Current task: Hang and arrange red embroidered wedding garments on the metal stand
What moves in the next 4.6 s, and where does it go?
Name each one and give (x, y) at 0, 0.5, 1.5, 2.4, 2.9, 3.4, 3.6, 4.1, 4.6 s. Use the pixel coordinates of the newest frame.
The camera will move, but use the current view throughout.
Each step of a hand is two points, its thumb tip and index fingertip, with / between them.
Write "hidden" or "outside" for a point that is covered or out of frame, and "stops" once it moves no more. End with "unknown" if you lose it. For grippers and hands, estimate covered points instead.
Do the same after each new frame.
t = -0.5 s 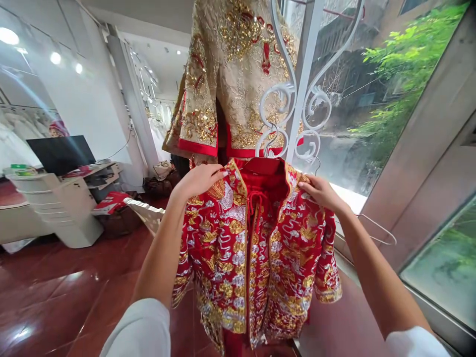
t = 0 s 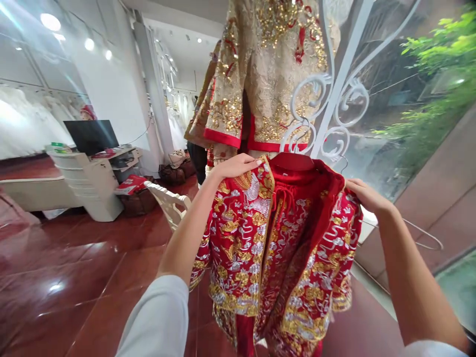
red embroidered jacket: (279, 248) (283, 243) (287, 239) (272, 230) (282, 226) (278, 224) (278, 216) (271, 220) (272, 220)
left hand: (262, 163)/(250, 172) (273, 158)/(256, 173) (263, 170)/(255, 171) (260, 218)/(255, 211) (284, 236)/(281, 244) (273, 230)/(277, 230) (273, 230)/(275, 230) (241, 294)/(239, 293) (254, 319)/(253, 314)
right hand: (334, 183)/(327, 185) (331, 178)/(333, 188) (332, 176)/(339, 191) (317, 222)/(317, 230) (299, 230)/(304, 246) (280, 224)/(282, 236) (278, 227)/(277, 235) (302, 286)/(302, 288) (296, 307)/(295, 308)

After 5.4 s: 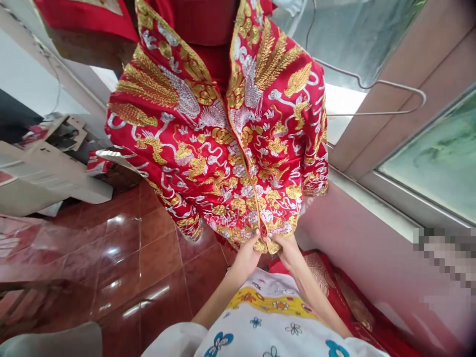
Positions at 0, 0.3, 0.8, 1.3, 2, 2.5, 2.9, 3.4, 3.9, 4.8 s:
red embroidered jacket: (234, 144) (234, 133) (232, 137) (231, 140) (232, 140) (232, 141) (231, 144) (234, 153) (233, 153) (234, 158)
left hand: (260, 229)/(263, 222) (261, 229)/(263, 220) (259, 226)/(251, 216) (257, 229)/(246, 217) (256, 229)/(250, 217) (261, 235)/(256, 225) (257, 235)/(251, 226) (253, 228)/(249, 222) (248, 221)/(244, 214) unknown
right hand: (268, 234)/(272, 218) (268, 234)/(272, 217) (266, 234)/(272, 219) (263, 232)/(267, 222) (272, 233)/(274, 232) (263, 234)/(264, 242) (258, 236)/(261, 242) (251, 223)/(252, 229) (233, 176)/(234, 183) unknown

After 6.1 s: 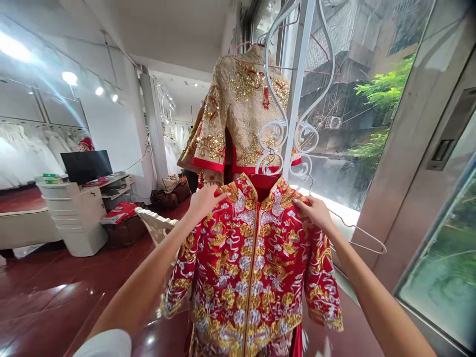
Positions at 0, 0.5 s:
red embroidered jacket: (253, 260) (268, 289)
left hand: (231, 190)/(218, 195) (239, 223)/(225, 230)
right hand: (294, 198)/(303, 208) (326, 243)/(340, 260)

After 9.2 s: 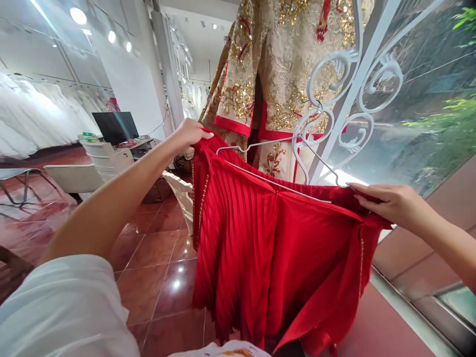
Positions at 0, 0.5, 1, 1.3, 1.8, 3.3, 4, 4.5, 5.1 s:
red pleated skirt: (277, 253) (282, 255) (287, 257) (289, 259) (292, 251) (272, 237) (293, 248) stops
white wire hanger: (286, 171) (304, 176) (306, 174) (306, 175) (301, 173) (285, 165) (302, 167) stops
left hand: (211, 131)/(205, 131) (261, 165)/(255, 172) (297, 193)/(286, 185) (316, 198)/(312, 201) (315, 197)/(316, 197) (239, 96)/(234, 126) (263, 163)/(264, 164) (262, 142)/(257, 154) (262, 144)/(259, 150)
right hand: (356, 199)/(345, 189) (361, 195)/(349, 185) (358, 190)/(349, 182) (368, 184)/(365, 182) (364, 167)/(365, 174) (289, 139)/(311, 149) (341, 170)/(334, 163) (349, 168)/(339, 168) (351, 170)/(339, 173)

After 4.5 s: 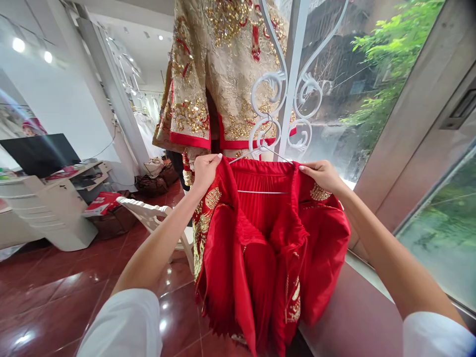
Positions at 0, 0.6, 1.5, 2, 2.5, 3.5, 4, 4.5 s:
red pleated skirt: (266, 248) (269, 249) (265, 249) (269, 246) (256, 248) (264, 243) (260, 256) (263, 254)
left hand: (221, 155)/(220, 167) (222, 157)/(221, 163) (232, 174)/(234, 159) (211, 175)/(212, 166) (201, 168)/(201, 176) unknown
right hand: (298, 168)/(293, 168) (300, 169)/(293, 173) (303, 158)/(301, 160) (294, 165)/(287, 163) (271, 153)/(270, 161) (287, 167)/(281, 162) (287, 174)/(282, 160) (321, 151)/(319, 162)

